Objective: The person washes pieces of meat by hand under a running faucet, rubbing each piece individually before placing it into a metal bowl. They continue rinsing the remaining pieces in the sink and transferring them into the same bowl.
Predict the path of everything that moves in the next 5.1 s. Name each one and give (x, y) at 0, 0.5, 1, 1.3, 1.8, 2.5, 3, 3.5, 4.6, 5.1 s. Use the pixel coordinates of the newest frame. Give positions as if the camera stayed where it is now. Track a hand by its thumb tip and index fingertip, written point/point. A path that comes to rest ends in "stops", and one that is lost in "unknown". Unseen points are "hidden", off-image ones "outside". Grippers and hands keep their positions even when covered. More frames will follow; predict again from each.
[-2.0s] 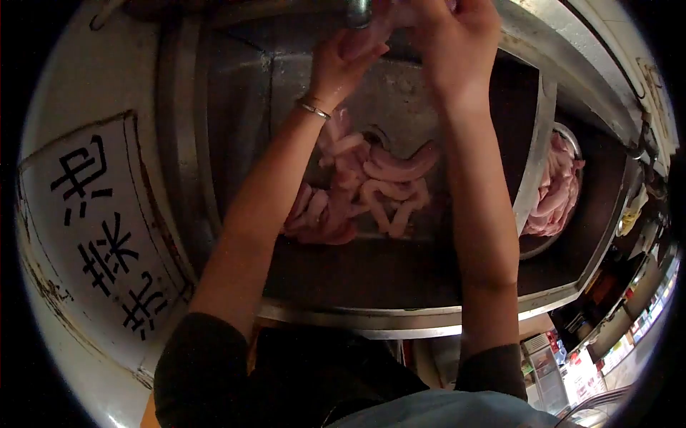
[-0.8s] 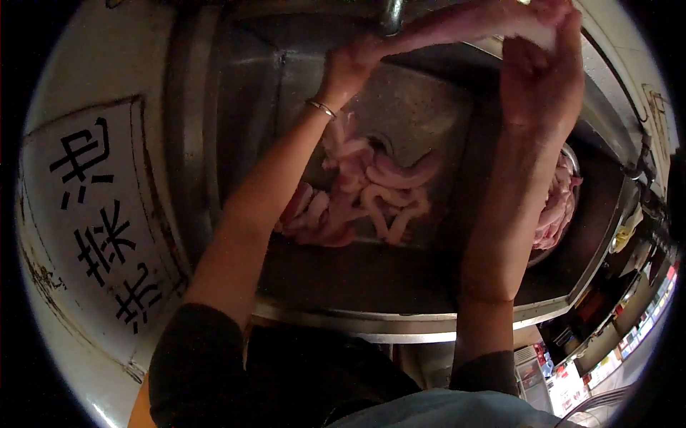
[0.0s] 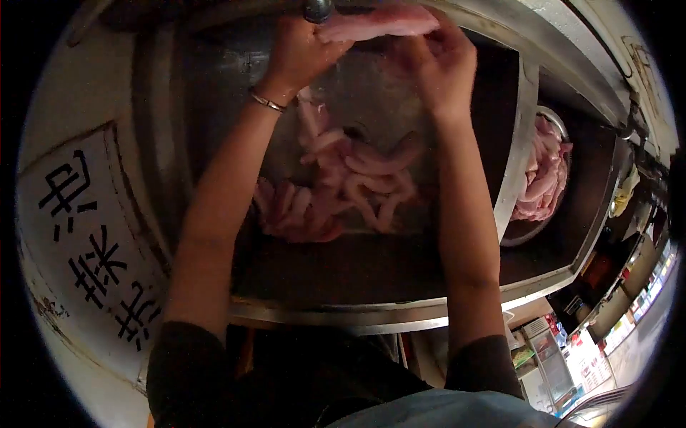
long pink meat strip: (394, 21) (566, 148) (536, 161) hidden hidden hidden hidden hidden hidden hidden
broad pink meat strip with membrane: (386, 162) (386, 162) (376, 154) (340, 79) (300, 88) (295, 60) (296, 54) (286, 59) (253, 51) (244, 52)
left hand: (343, 38)/(333, 17) (338, 53)/(338, 34) (370, 171)/(369, 153) (351, 108)/(345, 91) (290, 93)/(288, 76) (257, 38)/(270, 28) (253, 32)/(256, 28) (255, 61)/(263, 44) (222, 26)/(243, 29) (217, 34)/(221, 25)
right hand: (402, 34)/(405, 21) (576, 174)/(571, 157) (553, 194)/(573, 189) (382, 109)/(380, 104) (267, 26)/(274, 9) (281, 21)/(283, 16) (305, 58)/(306, 53) (295, 44)/(306, 33) (292, 32)/(285, 22) (304, 32)/(306, 36)

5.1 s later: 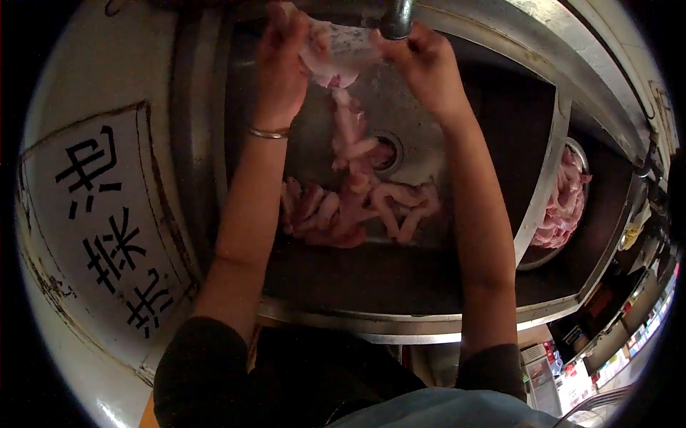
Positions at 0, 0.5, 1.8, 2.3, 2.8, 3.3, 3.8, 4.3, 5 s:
broad pink meat strip with membrane: (338, 51) (381, 66) (403, 57) (421, 44) (433, 30) (419, 53) (402, 36) (421, 44) (445, 31)
left hand: (290, 25)/(293, 17) (360, 39)/(359, 26) (392, 61)/(385, 51) (360, 74)/(356, 74) (392, 63)/(380, 39) (355, 57)/(362, 62) (408, 59)/(403, 45) (360, 61)/(365, 48) (337, 65)/(344, 65)
right hand: (383, 42)/(381, 46) (382, 47)/(382, 54) outside/(415, 4) outside (432, 4)/outside (451, 7)/(419, 7) outside outside (517, 3)/outside

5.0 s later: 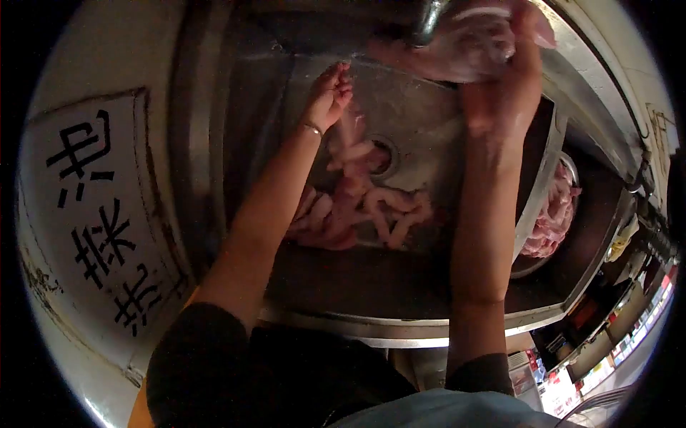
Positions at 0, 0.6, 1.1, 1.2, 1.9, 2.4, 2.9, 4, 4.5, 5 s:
broad pink meat strip with membrane: (466, 48) (447, 44) (484, 49) (464, 49) (417, 51) (421, 68) (415, 47) (594, 161) (565, 208) (565, 208)
ragged fatty meat strip: (349, 141) (349, 141) (349, 141) (349, 141) (349, 141) (349, 141) (349, 141) (349, 141) (380, 139) (426, 80)
left hand: (344, 67)/(350, 68) (416, 68)/(402, 24) (381, 79)/(381, 68) (367, 72)/(368, 67) (401, 35)/(406, 30) (374, 91)/(370, 79) (426, 71)/(416, 28) (372, 101)/(373, 91) (360, 145)/(367, 129) (360, 45)/(370, 38)
right hand: (537, 31)/outside (490, 20)/outside (544, 38)/(528, 18) (512, 33)/(489, 16) (408, 32)/(406, 32) (474, 14)/(450, 12) (452, 21)/(437, 18) (652, 225)/(660, 211) (543, 274)/(543, 267) (553, 242)/(548, 229)

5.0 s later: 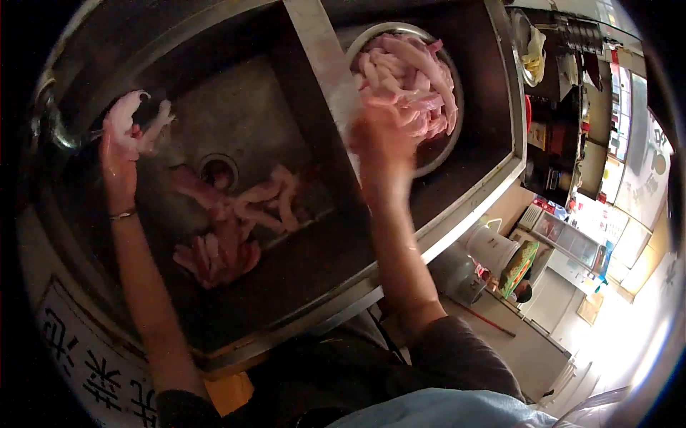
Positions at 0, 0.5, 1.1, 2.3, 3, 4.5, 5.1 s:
ragged fatty meat strip: (131, 122) (116, 149) (77, 183) (86, 176) (78, 174) (75, 165) (79, 176)
left hand: (105, 134)/(114, 116) (108, 167)/(109, 142) (93, 160)/(98, 142) (74, 143)/(92, 108) (129, 149)/(138, 137) (107, 145)/(108, 130) (94, 154)/(89, 137)
right hand: (372, 115)/(363, 107) (93, 142)/(93, 119) (95, 138)/(100, 125) (89, 144)/(101, 148) (94, 106)/(92, 110) (126, 83)/(125, 93) (102, 127)/(108, 127)

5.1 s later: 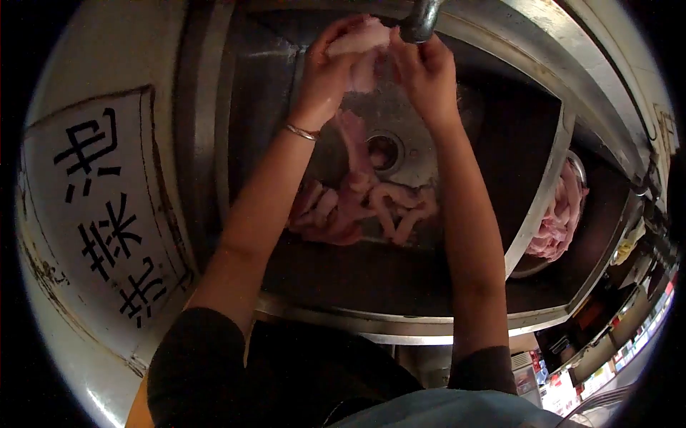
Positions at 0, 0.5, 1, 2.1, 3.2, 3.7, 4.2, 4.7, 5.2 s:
ragged fatty meat strip: (367, 51) (384, 58) (380, 62) (424, 65) (459, 73) (573, 240) (573, 223) (573, 203) (573, 203)
small pale meat chunk: (377, 156) (377, 156) (377, 156) (377, 156) (377, 156) hidden hidden hidden (378, 60)
left hand: (359, 44)/(363, 23) (381, 42)/(389, 43) (379, 71)/(387, 63) (414, 83)/(413, 48) (404, 80)/(397, 60) (380, 160)/(378, 158) (382, 167)/(379, 159) (386, 168)/(386, 158) (358, 46)/(380, 50)
right hand: (399, 38)/(397, 41) (396, 43)/(394, 43) (387, 25)/(389, 18) (458, 10)/(443, 13) (508, 59)/(499, 49) (594, 257)/(590, 241) (546, 213)/(569, 203) (427, 149)/(429, 138) (382, 71)/(392, 55)

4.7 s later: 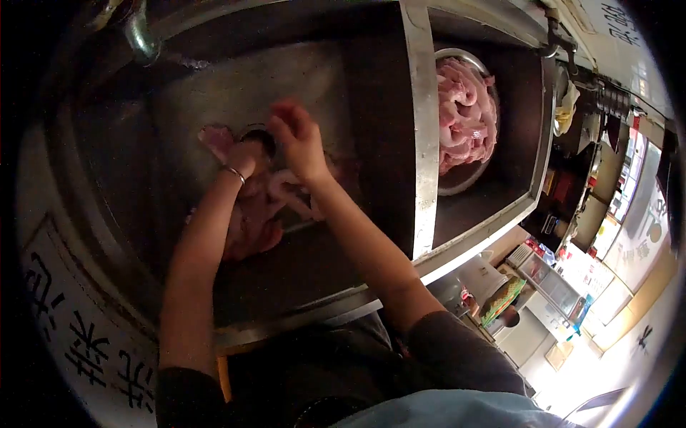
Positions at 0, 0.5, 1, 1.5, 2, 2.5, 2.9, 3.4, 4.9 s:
small pale meat chunk: hidden (185, 73) (167, 73) (152, 70) (152, 72) (166, 68) (192, 38) (177, 49) hidden
flat pink meat strip: (218, 141) (218, 141) (218, 141) (218, 141) (218, 141) (218, 141) (218, 141) (228, 143) (209, 74)
left hand: (268, 155)/(266, 146) (165, 72)/(189, 61) (158, 70)/(178, 61) (150, 67)/(163, 60) (145, 66)/(169, 48) (158, 45)/(175, 35) (165, 86)/(167, 72) (236, 136)/(210, 128) (175, 54)/(196, 43)
right hand: (275, 120)/(275, 110) (181, 83)/(188, 62) (157, 65)/(150, 55) (175, 55)/(178, 37) (165, 67)/(164, 56) (203, 50)/(204, 24) (173, 38)/(171, 36) (153, 68)/(156, 43) (449, 152)/(458, 138)

